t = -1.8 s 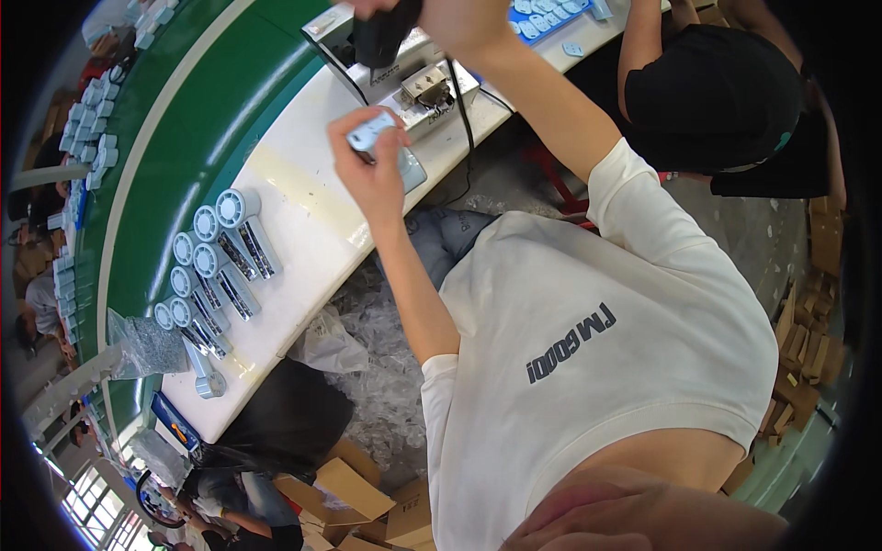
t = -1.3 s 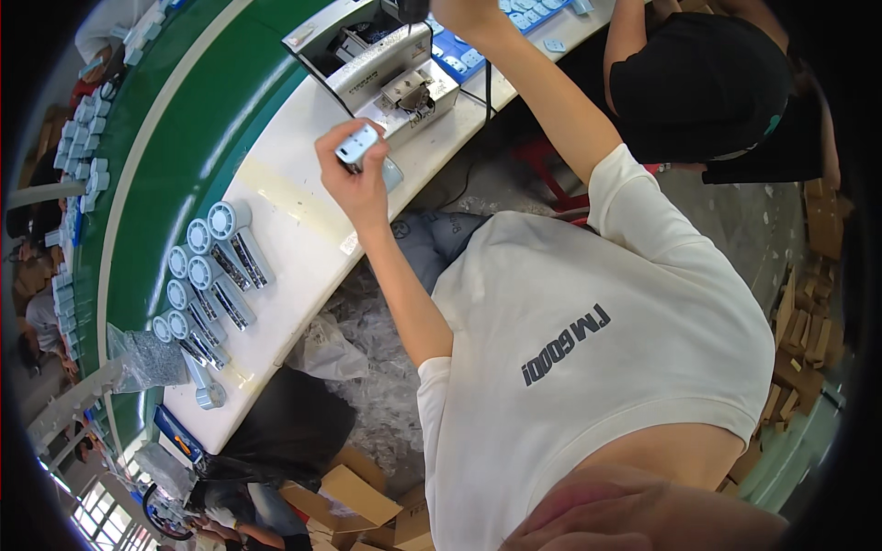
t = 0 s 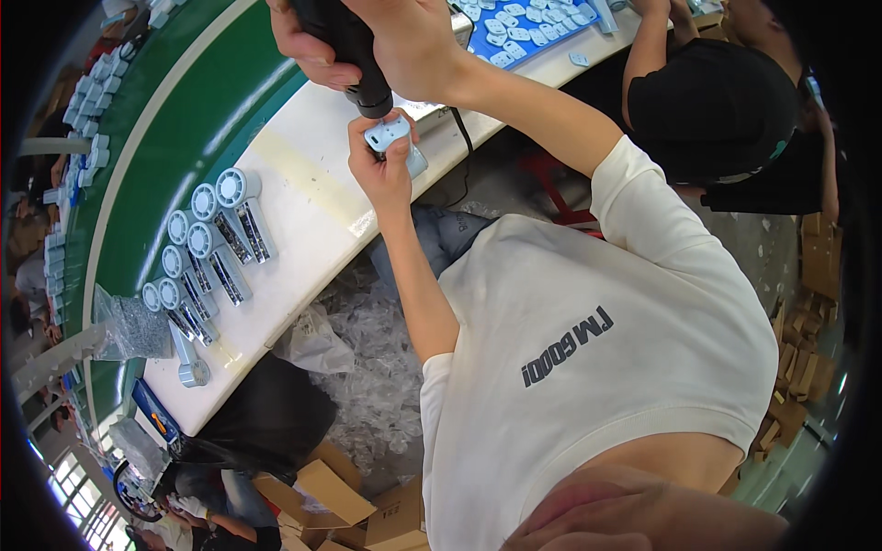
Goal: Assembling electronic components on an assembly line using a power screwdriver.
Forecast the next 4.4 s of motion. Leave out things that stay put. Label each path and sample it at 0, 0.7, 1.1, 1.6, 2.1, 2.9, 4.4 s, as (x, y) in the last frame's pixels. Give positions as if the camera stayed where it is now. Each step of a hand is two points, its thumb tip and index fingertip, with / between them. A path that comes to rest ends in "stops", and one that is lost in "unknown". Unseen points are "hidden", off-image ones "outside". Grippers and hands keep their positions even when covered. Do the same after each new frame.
black power screwdriver: (345, 44) (396, 45) (462, 43) (485, 42) (379, 55) (351, 60) outside
light blue handheld fan: (400, 146) (402, 148) (400, 148) (401, 148) (399, 149) (401, 150) outside
left hand: (405, 131)/(387, 118) (406, 138)/(386, 120) (407, 139)/(388, 118) (408, 143)/(387, 119) (413, 135)/(385, 118) (412, 134)/(383, 124) (296, 246)/(262, 249)
right hand: outside/(297, 10) outside (507, 3)/(433, 9) outside outside/(312, 1) outside/(312, 36) (512, 16)/(532, 8)

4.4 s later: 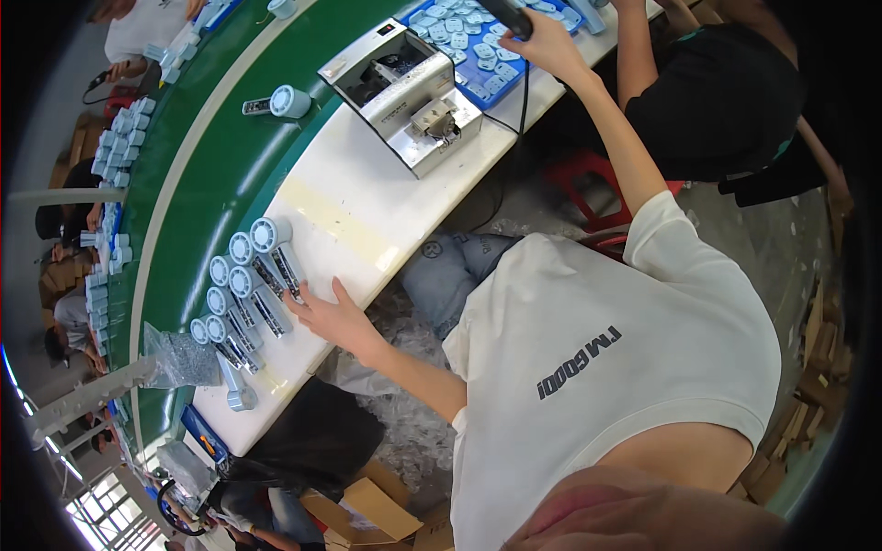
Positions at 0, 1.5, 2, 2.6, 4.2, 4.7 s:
black power screwdriver: (506, 14) (464, 198) (488, 98) (436, 66) (256, 69) (440, 84)
light blue handheld fan: (278, 255) (423, 195) (426, 195) (415, 190) stops
light blue plastic end cap: hidden (424, 183) (416, 185) (402, 180) stops
left hand: (330, 281)/(300, 285) (447, 178)/(411, 163) (432, 187)/(396, 155) (416, 190)/(401, 161) (419, 191)/(394, 166) (418, 195)/(399, 160)
right hand: (497, 38)/(516, 25) (460, 187)/(440, 164) (479, 154)/(466, 139) (446, 37)/(409, 53) (261, 125)/(314, 150) (462, 20)/(407, 47)

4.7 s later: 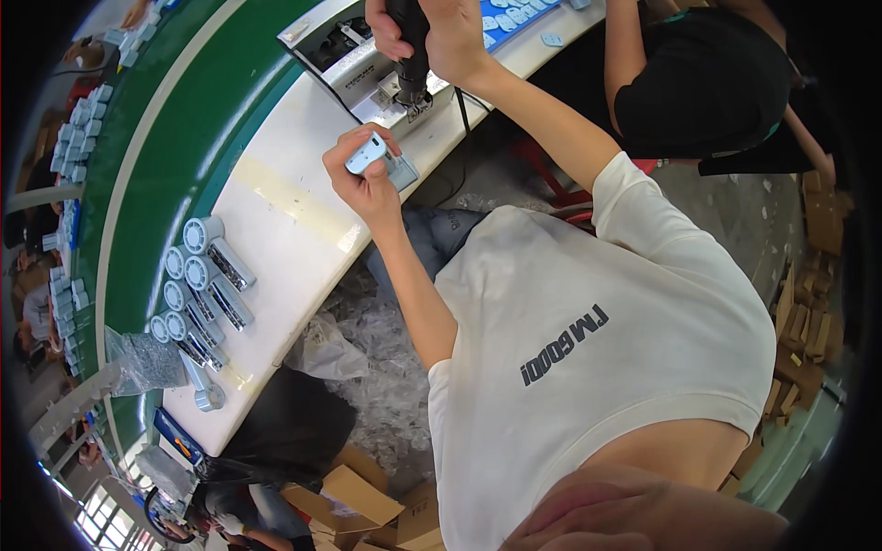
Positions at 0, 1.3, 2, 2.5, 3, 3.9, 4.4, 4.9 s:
black power screwdriver: (409, 41) (300, 82) (262, 97) (514, 7) (475, 9) (514, 10) (491, 25) (458, 48)
light blue handheld fan: (383, 163) (382, 169) (378, 173) (304, 170) (215, 70) (253, 33) stops
light blue handheld fan: (216, 249) (216, 249) (216, 249) (216, 249) (216, 249) (231, 274) (333, 203) (345, 197)
light blue plastic end cap: (365, 154) (365, 158) (362, 165) (257, 174) (183, 54) (237, 22) (237, 22) hidden
left hand: (380, 169)/(359, 132) (382, 162)/(361, 134) (384, 165)/(354, 138) (298, 176)/(291, 140) (212, 51)/(190, 60) (243, 286)/(227, 299) (335, 185)/(306, 177) (360, 181)/(328, 173)
right hand: outside/(373, 5) outside/(241, 54) (237, 24)/(239, 91) (534, 46)/(461, 48) (472, 38)/(457, 45) outside/(493, 4) outside outside

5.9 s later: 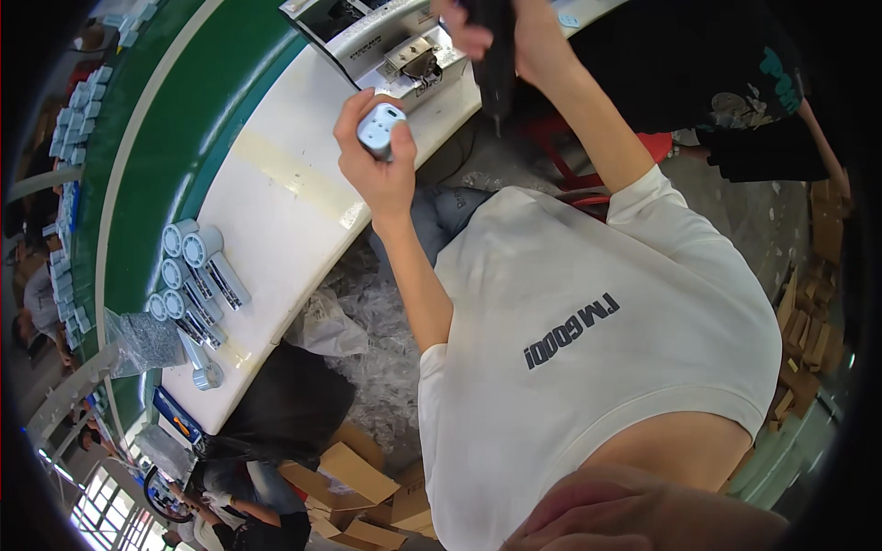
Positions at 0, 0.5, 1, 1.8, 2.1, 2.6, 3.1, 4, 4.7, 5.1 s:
black power screwdriver: (495, 48) (417, 27) (363, 60) (225, 147) (321, 113) (411, 47) (333, 88) (253, 153) (238, 118) (258, 57)
light blue handheld fan: (383, 132) (375, 144) stops
light blue plastic end cap: (380, 127) (357, 136) (354, 140) (361, 133) (358, 131) (359, 134) stops
left hand: (405, 120)/(363, 98) (378, 147)/(350, 115) (377, 145)/(350, 118) (383, 130)/(350, 115) (386, 135)/(352, 114) (385, 140)/(355, 111) (384, 139)/(351, 115) (388, 126)/(353, 121) (381, 134)/(353, 117) (379, 145)/(352, 117)

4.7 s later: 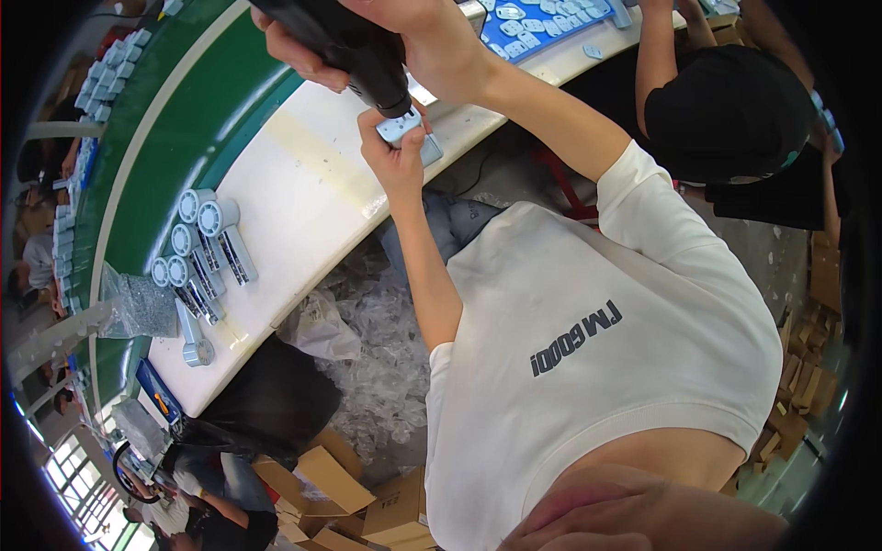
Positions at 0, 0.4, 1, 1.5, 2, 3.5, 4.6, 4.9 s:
black power screwdriver: (351, 44) outside outside outside outside outside outside outside
light blue handheld fan: (413, 139) (427, 129) (461, 111) (457, 108) (433, 118) (437, 139) stops
left hand: (423, 126)/(396, 108) (420, 135)/(395, 108) (417, 140)/(391, 109) (418, 138)/(391, 110) (422, 139)/(380, 101) (416, 130)/(388, 125) (424, 140)/(392, 123) (418, 126)/(398, 120)

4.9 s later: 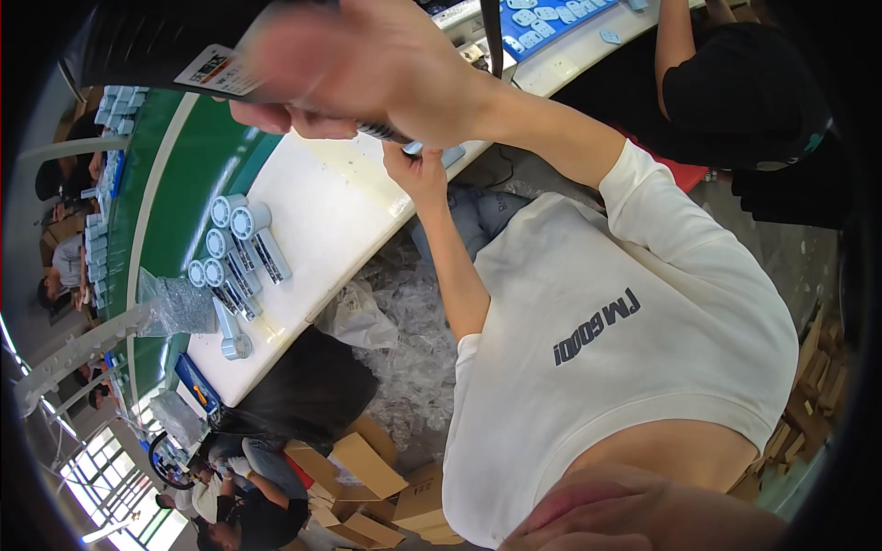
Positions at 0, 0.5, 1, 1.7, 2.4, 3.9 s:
black power screwdriver: (200, 55) (238, 49) (456, 44) (525, 27) (586, 27) (555, 154)
light blue handheld fan: (436, 153) (438, 151) (442, 149) (293, 18) outside outside
light blue handheld fan: (259, 238) (259, 238) (259, 238) (259, 238) (263, 227) (513, 225)
light blue plastic end cap: (412, 147) (413, 142) (414, 135) (300, 5) outside hidden
left hand: (432, 128)/(412, 123) (431, 127)/(416, 120) (428, 136)/(395, 113) (324, 8)/(294, 1) (287, 260)/(260, 273) (494, 230)/(537, 173)
right hand: (215, 54)/(185, 79) (208, 170)/(186, 110) outside (499, 43)/(508, 12) outside (553, 211)/(519, 178)

